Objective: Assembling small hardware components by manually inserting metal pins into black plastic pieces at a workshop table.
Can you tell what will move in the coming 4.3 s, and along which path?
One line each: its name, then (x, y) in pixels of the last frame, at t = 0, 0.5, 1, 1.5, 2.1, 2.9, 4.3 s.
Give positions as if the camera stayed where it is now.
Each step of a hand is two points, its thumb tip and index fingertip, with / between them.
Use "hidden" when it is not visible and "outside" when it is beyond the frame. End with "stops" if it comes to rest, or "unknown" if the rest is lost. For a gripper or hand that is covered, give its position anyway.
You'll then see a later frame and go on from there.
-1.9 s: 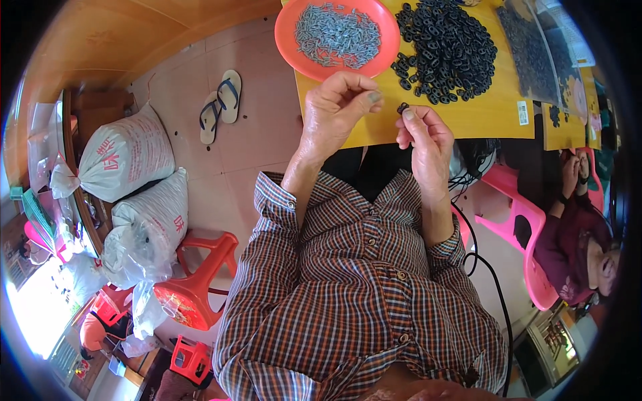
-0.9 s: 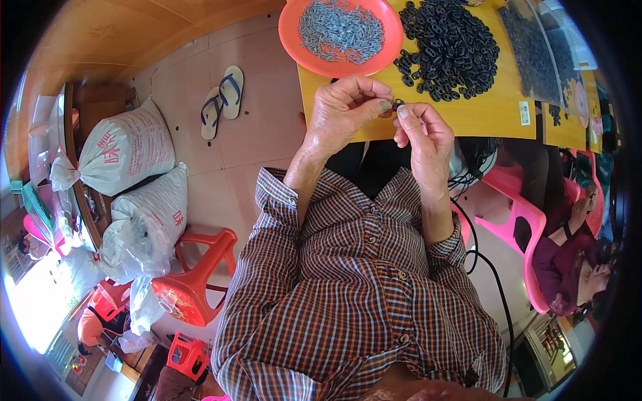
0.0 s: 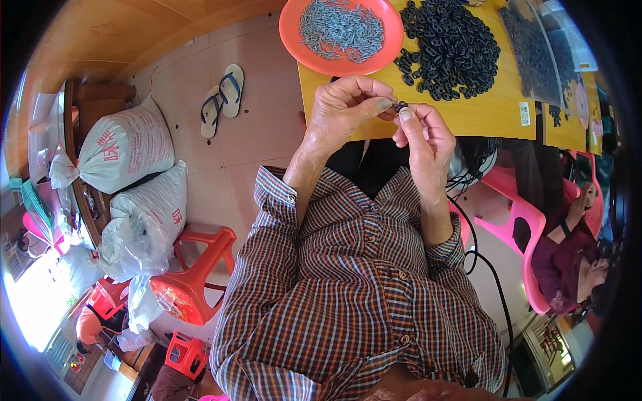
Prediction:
small black plastic insert: (400, 106) (399, 104) (399, 104) (399, 107) (398, 107) (398, 107) (435, 111)
right hand: (407, 112)/(401, 114) (407, 110)/(400, 114) (405, 111)/(399, 114) (402, 114)/(400, 116) (402, 114)/(402, 117) (402, 114)/(400, 115) (440, 117)/(434, 122)

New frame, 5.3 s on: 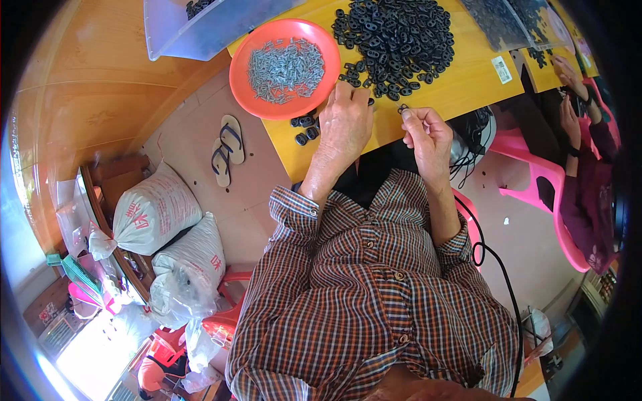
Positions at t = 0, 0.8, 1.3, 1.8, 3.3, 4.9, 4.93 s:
small black plastic insert: (403, 109) (394, 106) (390, 106) (386, 105) (379, 106) stops
right hand: (408, 113)/(404, 118) (402, 108)/(396, 114) (399, 107)/(394, 112) (393, 107)/(391, 112) (385, 110)/(385, 114) (380, 110)/(379, 115) (380, 110)/(379, 115)

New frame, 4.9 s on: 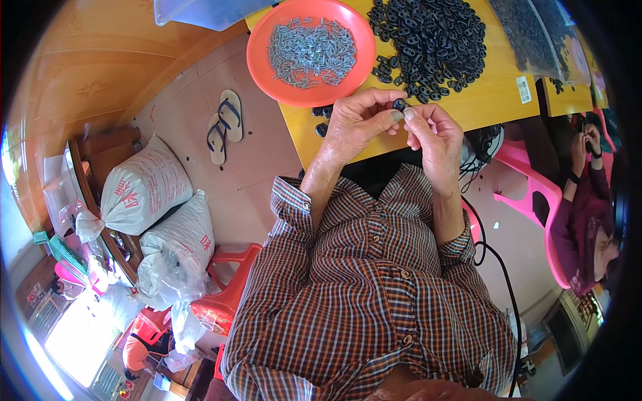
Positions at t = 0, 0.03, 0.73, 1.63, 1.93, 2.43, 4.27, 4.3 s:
small black plastic insert: (405, 108) (405, 108) (400, 114) (402, 121) (400, 121) (356, 122) (348, 118) (348, 118)
black oval plastic shell: (399, 104) (399, 104) (397, 112) (401, 120) (400, 121) (356, 122) (348, 118) (348, 118)
left hand: (397, 116)/(402, 96) (397, 116)/(402, 96) (393, 122)/(399, 106) (396, 130)/(403, 112) (399, 132)/(402, 112) (358, 131)/(353, 117) (347, 129)/(344, 109) (347, 129)/(344, 109)
right hand: (411, 113)/(408, 117) (411, 113)/(407, 117) (407, 118)/(405, 123) (412, 119)/(407, 128) (413, 119)/(407, 128) (403, 123)/(402, 128) (414, 110)/(420, 100) (415, 110)/(420, 99)

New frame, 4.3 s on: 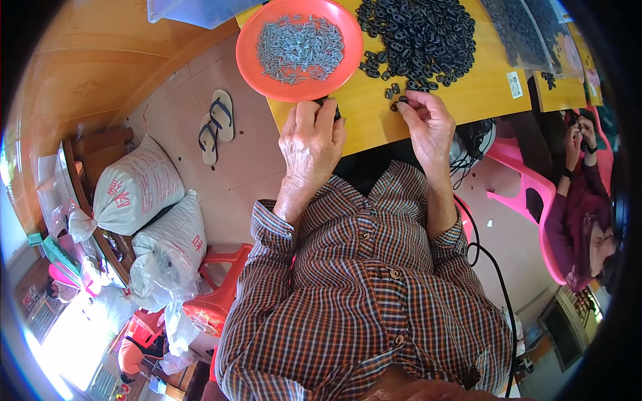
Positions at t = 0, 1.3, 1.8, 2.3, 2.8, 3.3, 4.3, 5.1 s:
small black plastic insert: (402, 100) (393, 107) (396, 106) (403, 106) (393, 108) (391, 109) (385, 110) (381, 114)
left hand: (335, 124)/(332, 105) (380, 121)/(383, 108) (376, 116)/(378, 106) (385, 117)/(387, 104) (387, 115)/(384, 110) (382, 113)/(384, 113) (377, 108)/(382, 110) (372, 106)/(379, 109)
right hand: (404, 105)/(409, 94) (403, 112)/(403, 102) (403, 110)/(405, 101) (406, 108)/(406, 102) (403, 113)/(396, 103) (399, 112)/(395, 118) (395, 118)/(392, 102) (391, 115)/(388, 109)

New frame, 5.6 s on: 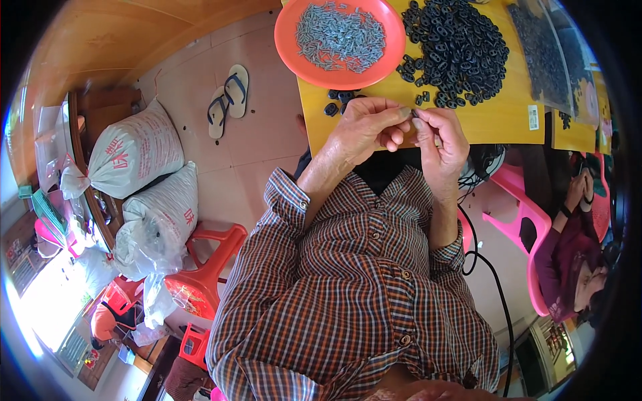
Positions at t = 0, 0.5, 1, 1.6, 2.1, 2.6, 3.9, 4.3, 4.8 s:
left hand: (402, 110)/(409, 115) (409, 117)/(410, 116) (367, 91)/(361, 82) (365, 94)/(344, 68) (359, 94)/(347, 74) (351, 90)/(340, 71) (361, 91)/(340, 64) (359, 92)/(341, 65) (348, 87)/(342, 71)
right hand: (421, 121)/(421, 111) (424, 121)/(419, 120) (417, 121)/(414, 123) (414, 118)/(411, 120) stops

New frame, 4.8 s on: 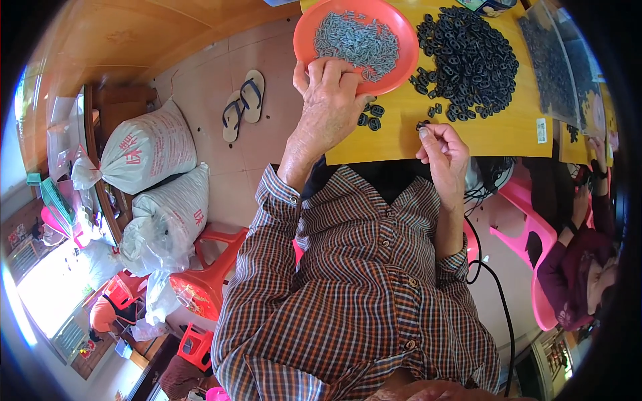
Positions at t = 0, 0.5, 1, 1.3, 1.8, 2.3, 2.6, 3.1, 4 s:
small metal pin: hidden hidden hidden (397, 97) (421, 120) (423, 125) stops
left hand: (364, 96)/(359, 81) (361, 89)/(360, 88) (366, 78)/(364, 72) (387, 96)/(386, 90) (411, 117)/(412, 102) (414, 121)/(415, 106) (414, 123)/(415, 108) stops
right hand: (425, 131)/(422, 130) (424, 130)/(422, 130) (424, 132)/(421, 130) (427, 128)/(424, 129) (440, 131)/(434, 134) (435, 132)/(427, 135) (434, 132)/(425, 135) (433, 134)/(428, 136) (429, 135)/(426, 136)

